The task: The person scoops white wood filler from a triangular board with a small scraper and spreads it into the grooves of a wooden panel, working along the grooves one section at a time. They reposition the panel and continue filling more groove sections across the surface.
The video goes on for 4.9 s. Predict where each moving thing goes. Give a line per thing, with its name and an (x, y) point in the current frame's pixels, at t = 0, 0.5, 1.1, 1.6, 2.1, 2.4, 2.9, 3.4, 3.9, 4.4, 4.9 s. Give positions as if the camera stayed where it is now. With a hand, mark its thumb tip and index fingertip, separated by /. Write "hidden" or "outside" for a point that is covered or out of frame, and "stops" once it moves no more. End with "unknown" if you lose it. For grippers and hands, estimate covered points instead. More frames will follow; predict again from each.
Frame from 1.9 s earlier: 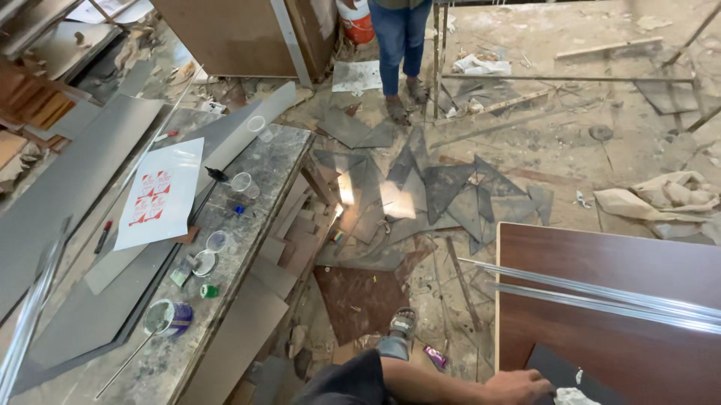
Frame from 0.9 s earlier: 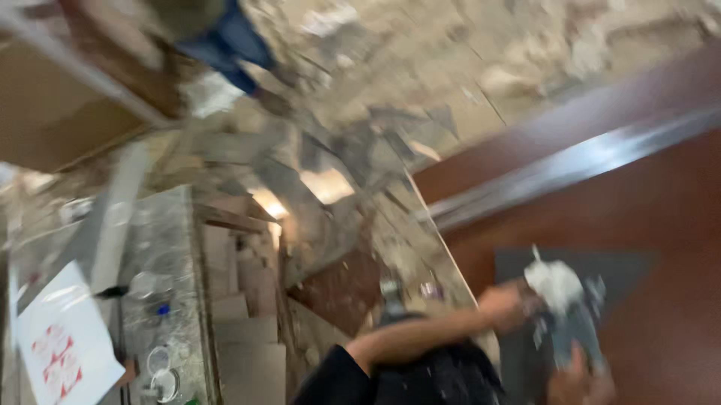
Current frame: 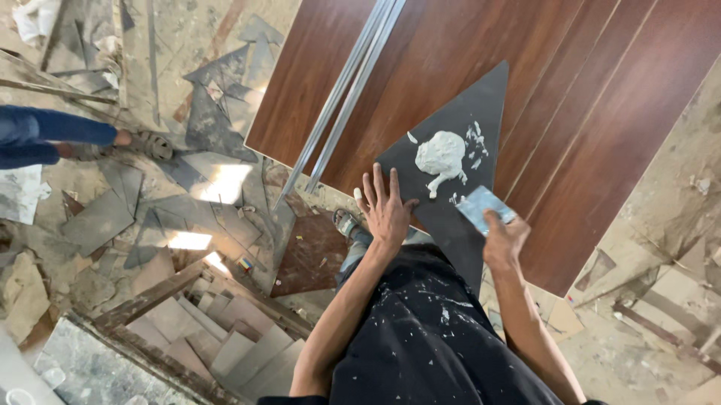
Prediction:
small metal scraper: (486, 210) (504, 134) (421, 109) (429, 156) (516, 140) (483, 122) (462, 173) (506, 158) (462, 199) (465, 177) (454, 193)
left hand: (417, 202)/(393, 170) (417, 198)/(393, 165) (416, 196)/(391, 162) (419, 197)/(396, 162) (424, 197)/(399, 162) (423, 194)/(398, 160) (423, 194)/(398, 160) (426, 194)/(401, 161) (423, 199)/(402, 163) (426, 201)/(405, 166) (429, 214)/(404, 164)
right hand: (486, 210)/(488, 204) (502, 127)/(507, 125) (416, 108)/(415, 101) (433, 146)/(419, 150) (509, 135)/(508, 126) (475, 122)/(472, 112) (461, 177)/(455, 167) (497, 156)/(496, 148) (457, 196)/(462, 190) (459, 182)/(458, 170) (468, 191)/(452, 179)

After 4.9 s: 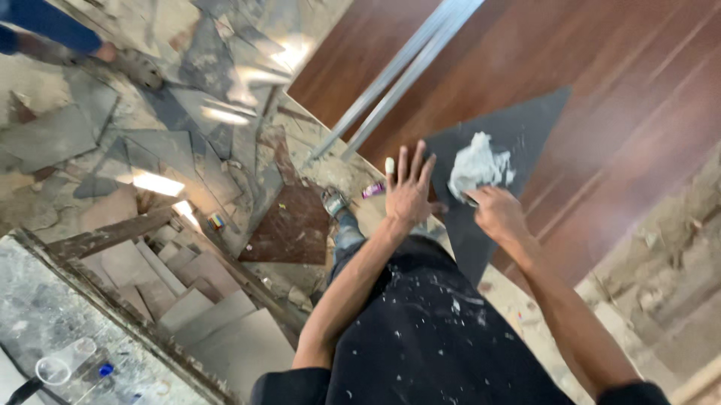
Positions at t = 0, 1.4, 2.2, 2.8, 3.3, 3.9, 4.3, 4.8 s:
small metal scraper: (472, 198) (492, 120) (514, 139) (483, 211) (493, 161) (481, 183) (497, 166) (456, 161)
right hand: (486, 199)/(473, 184) (482, 126)/(482, 110) (510, 144)/(509, 138) (476, 204)/(480, 199) (493, 175)/(488, 164) (489, 184)/(477, 176) (500, 171)/(498, 165) (469, 162)/(457, 159)

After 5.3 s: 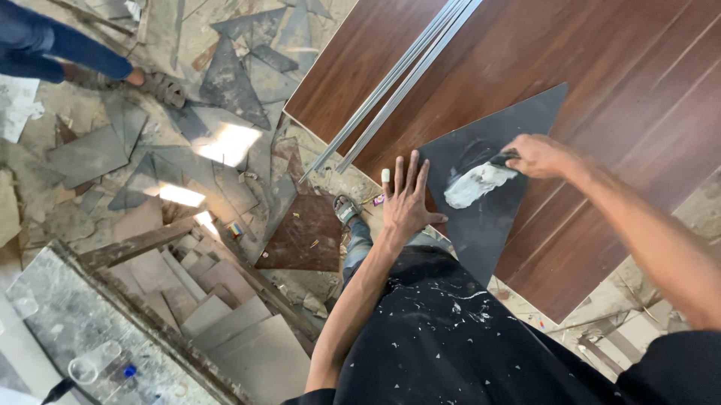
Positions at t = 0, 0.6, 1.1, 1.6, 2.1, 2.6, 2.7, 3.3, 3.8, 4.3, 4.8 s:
small metal scraper: (504, 161) (479, 224) (514, 164) (485, 166) (485, 144) (500, 212) (504, 201) (510, 166) (494, 172) (476, 172) (465, 190)
dark grey triangular board: (488, 174) (489, 177) (487, 154) (472, 163) (470, 165) (478, 164) stops
left hand: (444, 224)/(424, 161) (440, 215)/(428, 165) (437, 199)/(430, 173) (442, 180)/(438, 149) (442, 174)/(431, 144) (444, 179)/(437, 151) (444, 178)/(437, 151) (444, 174)/(439, 149) (435, 175)/(434, 147) stops
right hand: (503, 164)/(499, 162) (473, 213)/(485, 210) (505, 163)/(508, 157) (493, 171)/(485, 160) (497, 147)/(492, 144) (494, 203)/(506, 200) (502, 191)/(518, 187) (502, 178)/(497, 173) (490, 177)/(488, 174) (481, 178)/(478, 171) (474, 197)/(467, 186)

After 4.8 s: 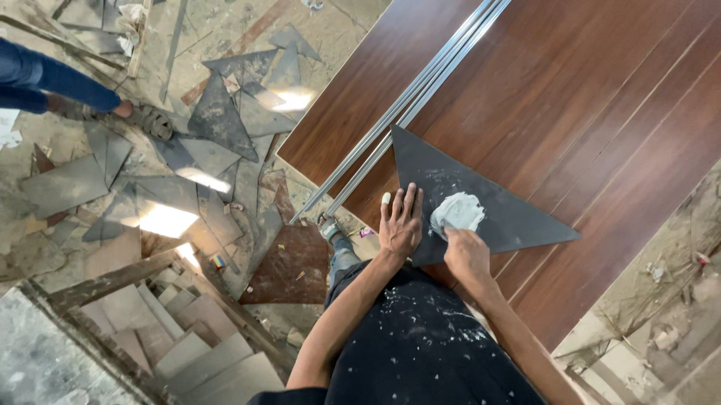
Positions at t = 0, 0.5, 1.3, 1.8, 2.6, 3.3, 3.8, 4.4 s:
small metal scraper: (449, 232) (460, 222) (503, 205) (459, 187) (479, 246) (459, 238) (481, 217) (461, 226)
right hand: (459, 238)/(451, 228) (462, 224)/(467, 222) (504, 208)/(508, 209) (459, 194)/(457, 190) (470, 241)/(476, 236) (467, 239)/(456, 229) (474, 223)/(470, 216) (469, 234)/(463, 232)

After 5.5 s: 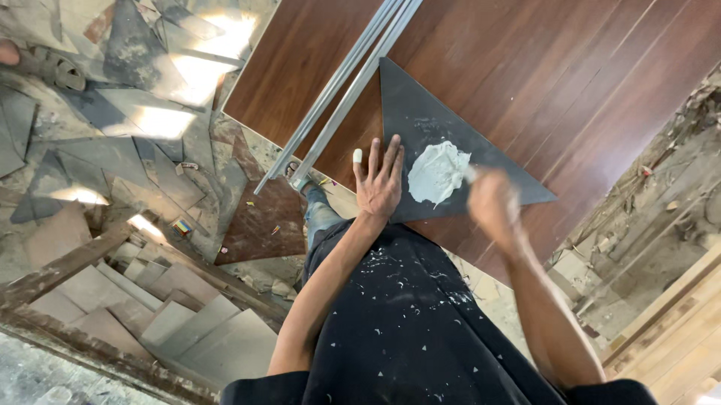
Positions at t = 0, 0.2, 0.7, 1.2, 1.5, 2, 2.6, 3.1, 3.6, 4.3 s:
small metal scraper: (471, 174) (470, 171) (456, 176) (454, 123) (431, 135) (422, 167) (461, 185) (481, 161) (470, 181) (410, 172)
left hand: (395, 169)/(400, 147) (395, 172)/(399, 150) (397, 168)/(401, 147) (393, 157)/(398, 132) (390, 153)/(397, 127) (389, 157)/(396, 128) (386, 167)/(393, 146) (387, 165)/(394, 144) (390, 164)/(397, 144) (384, 156)/(389, 130)
right hand: (470, 187)/(467, 182) (468, 177)/(469, 171) (450, 179)/(447, 169) (456, 129)/(452, 122) (431, 155)/(426, 146) (418, 179)/(418, 167) (462, 188)/(461, 184) (463, 167)/(471, 156) (474, 185)/(469, 184) (422, 174)/(420, 174)

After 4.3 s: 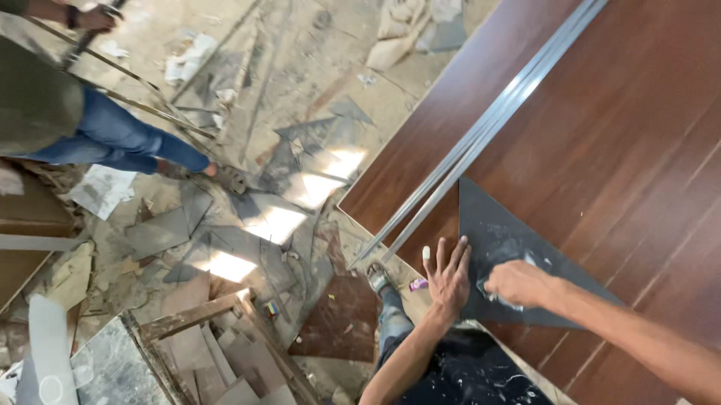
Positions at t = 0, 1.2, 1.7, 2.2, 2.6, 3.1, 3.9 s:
small metal scraper: (487, 286) (537, 303) (501, 308) (536, 267) (536, 283) (536, 279) hidden
right hand: (499, 289)/(497, 289) (533, 297)/(536, 295) (519, 314)/(513, 303) (529, 274)/(523, 264) (531, 295)/(525, 290) (533, 294)/(526, 285) (483, 291)/(482, 288)

